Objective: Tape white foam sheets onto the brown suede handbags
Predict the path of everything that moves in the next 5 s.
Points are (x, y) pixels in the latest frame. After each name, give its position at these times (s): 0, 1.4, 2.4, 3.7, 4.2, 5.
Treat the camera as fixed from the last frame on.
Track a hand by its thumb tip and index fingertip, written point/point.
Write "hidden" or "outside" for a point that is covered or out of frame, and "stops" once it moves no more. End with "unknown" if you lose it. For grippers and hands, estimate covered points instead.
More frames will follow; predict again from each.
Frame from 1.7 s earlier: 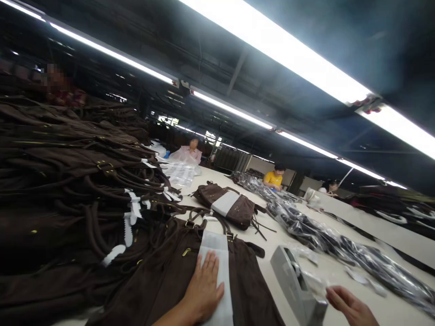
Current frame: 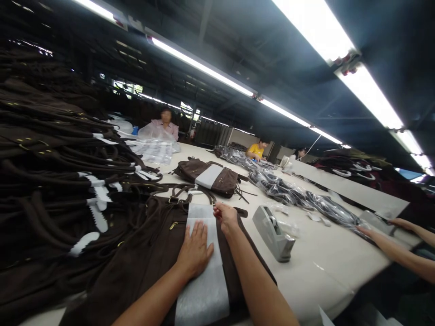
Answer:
strip of clear tape: (211, 209) (204, 224) hidden hidden hidden hidden
strip of clear tape: hidden hidden hidden (282, 223) (295, 244) (209, 221)
right hand: (214, 200)/(217, 204) (203, 222)/(213, 223) (204, 230)/(203, 220) (284, 228)/(287, 230) (298, 245)/(297, 252) (213, 213)/(212, 215)

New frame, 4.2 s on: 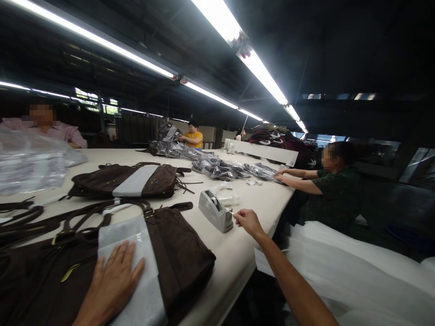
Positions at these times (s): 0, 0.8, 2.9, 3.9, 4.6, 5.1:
strip of clear tape: (232, 214) (129, 240) hidden hidden hidden hidden
strip of clear tape: hidden hidden (225, 200) (126, 243) (114, 254) (116, 250)
left hand: (136, 269)/(134, 248) (135, 263)/(131, 246) (124, 265)/(130, 255) (118, 269)/(124, 254) (103, 276)/(119, 258) (98, 281)/(116, 262)
right hand: (234, 214)/(234, 219) (133, 228)/(133, 231) (228, 201)/(229, 205) (131, 232)/(131, 236) (105, 253)/(119, 247) (121, 250)/(117, 246)

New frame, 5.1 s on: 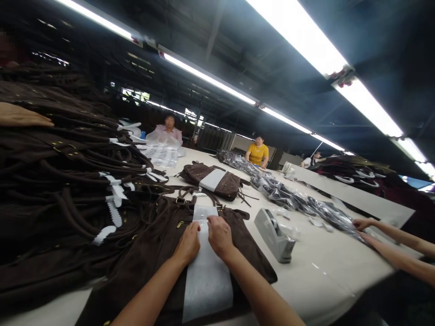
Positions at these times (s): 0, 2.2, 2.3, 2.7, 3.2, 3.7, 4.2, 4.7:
brown suede handbag with white foam band: (197, 263) (238, 242) (235, 242) (227, 242) (218, 249) (204, 260) (201, 263) (199, 264)
left hand: (192, 236)/(201, 230) (249, 287)/(263, 262) (247, 278)/(253, 261) (243, 277)/(253, 254) (242, 289)/(266, 281) (246, 317)/(255, 287) (141, 308)/(159, 266) outside/(160, 282)
right hand: (208, 223)/(205, 219) (255, 253)/(248, 245) (255, 254)/(246, 242) (241, 231)/(241, 226) (253, 224)/(250, 221) (251, 288)/(243, 267) (249, 304)/(244, 274) (253, 323)/(244, 281)

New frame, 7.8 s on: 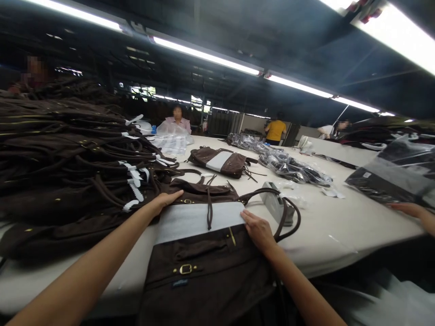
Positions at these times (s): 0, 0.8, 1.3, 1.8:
brown suede handbag with white foam band: (203, 240) (205, 245) (205, 244) (188, 231)
left hand: (186, 190)/(177, 195) (176, 197)/(174, 202) (158, 312)/(161, 298) (139, 255)/(167, 246)
right hand: (247, 222)/(239, 212) (251, 268)/(241, 252) (239, 295)/(225, 277) (232, 264)/(210, 240)

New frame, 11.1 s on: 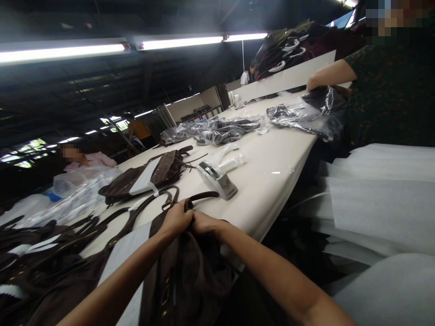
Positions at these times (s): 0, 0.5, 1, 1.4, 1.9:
brown suede handbag with white foam band: (139, 272) (131, 279) (120, 291) (115, 307) outside
left hand: (188, 212)/(191, 207) (195, 218)/(188, 202) (213, 237)/(207, 229) (239, 305)/(227, 261) (229, 284)/(227, 257)
right hand: (186, 229)/(185, 229) (195, 209)/(192, 208) (191, 210)/(191, 211) (187, 210)/(188, 211) (186, 211)/(190, 207)

